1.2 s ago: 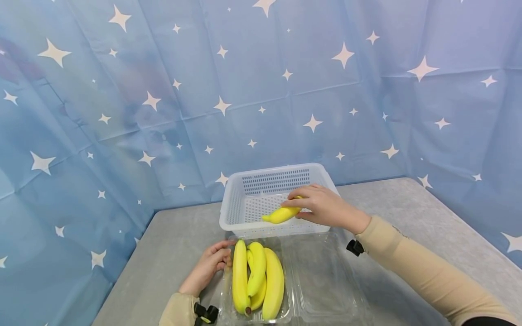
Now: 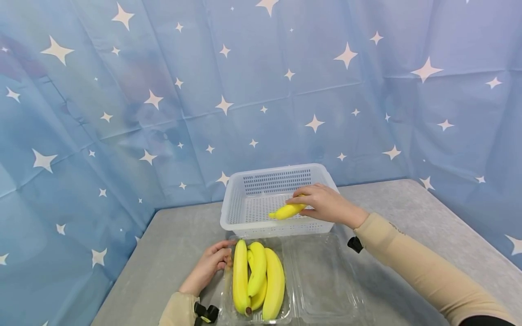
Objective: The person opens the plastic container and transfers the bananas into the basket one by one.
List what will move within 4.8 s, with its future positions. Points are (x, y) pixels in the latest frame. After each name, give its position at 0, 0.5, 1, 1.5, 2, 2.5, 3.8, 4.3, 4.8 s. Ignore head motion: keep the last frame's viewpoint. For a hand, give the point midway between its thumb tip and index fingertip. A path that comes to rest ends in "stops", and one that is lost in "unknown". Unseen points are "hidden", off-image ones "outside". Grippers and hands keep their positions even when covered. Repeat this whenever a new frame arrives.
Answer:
yellow banana: (292, 209) (294, 208) (295, 208) (296, 207) (295, 198) (291, 188) (289, 178) stops
right hand: (301, 210) (302, 209) (303, 208) (303, 208) (300, 200) (296, 190) (294, 180) stops

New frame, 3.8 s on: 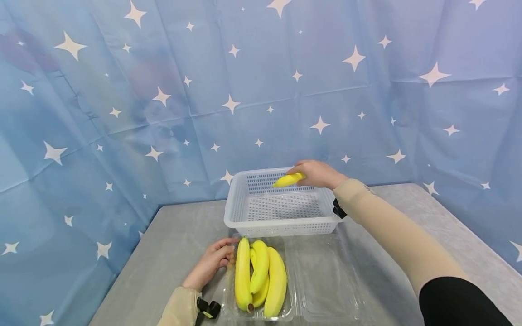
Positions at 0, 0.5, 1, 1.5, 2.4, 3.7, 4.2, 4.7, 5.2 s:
yellow banana: (294, 178) (290, 177) (290, 176) (288, 174) (287, 179) (290, 187) (292, 191) (291, 194) (292, 195)
right hand: (299, 180) (296, 179) (296, 178) (295, 176) (294, 181) (297, 188) (298, 193) (298, 195) (298, 197)

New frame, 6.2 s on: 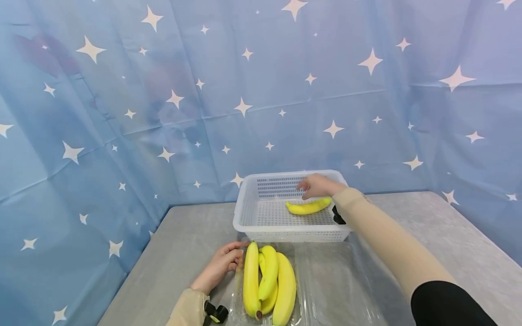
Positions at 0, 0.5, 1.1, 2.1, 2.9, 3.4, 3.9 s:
right hand: (306, 195) (299, 196) (283, 248) (282, 265) (279, 273) stops

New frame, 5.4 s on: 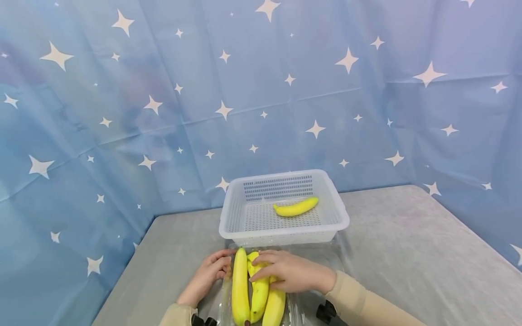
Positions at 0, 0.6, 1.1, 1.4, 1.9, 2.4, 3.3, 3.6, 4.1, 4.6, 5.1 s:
yellow banana: (260, 283) (263, 283) (265, 282) (265, 282) (265, 279) (267, 274) (269, 271) (270, 268) (274, 257) (280, 250) (282, 245)
right hand: (266, 284) (269, 288) (270, 290) (270, 290) (269, 286) (271, 282) (273, 279) (274, 277) (280, 264) (285, 258) (287, 254)

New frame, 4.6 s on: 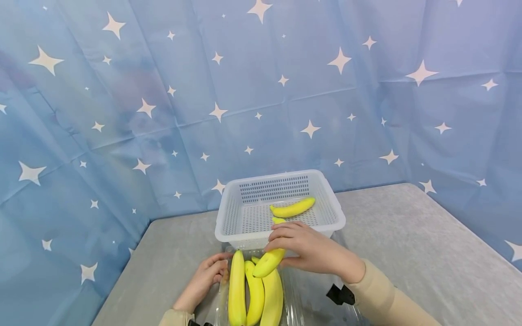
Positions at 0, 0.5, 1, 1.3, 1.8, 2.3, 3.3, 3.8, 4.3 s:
yellow banana: (276, 252) (278, 247) (280, 243) (281, 242) (282, 239) (285, 235) (290, 228) (292, 225) (293, 223)
right hand: (281, 260) (283, 256) (285, 252) (286, 251) (287, 248) (289, 242) (295, 232) (297, 229) (298, 227)

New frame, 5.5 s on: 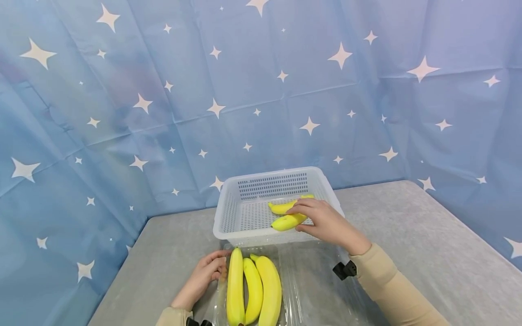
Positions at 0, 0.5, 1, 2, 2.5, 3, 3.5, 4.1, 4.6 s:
yellow banana: (294, 220) (294, 218) (295, 218) (294, 217) (292, 214) (289, 215) (287, 208) (284, 194) (282, 192)
right hand: (299, 224) (299, 222) (300, 222) (299, 219) (297, 217) (294, 218) (295, 209) (289, 198) (288, 196)

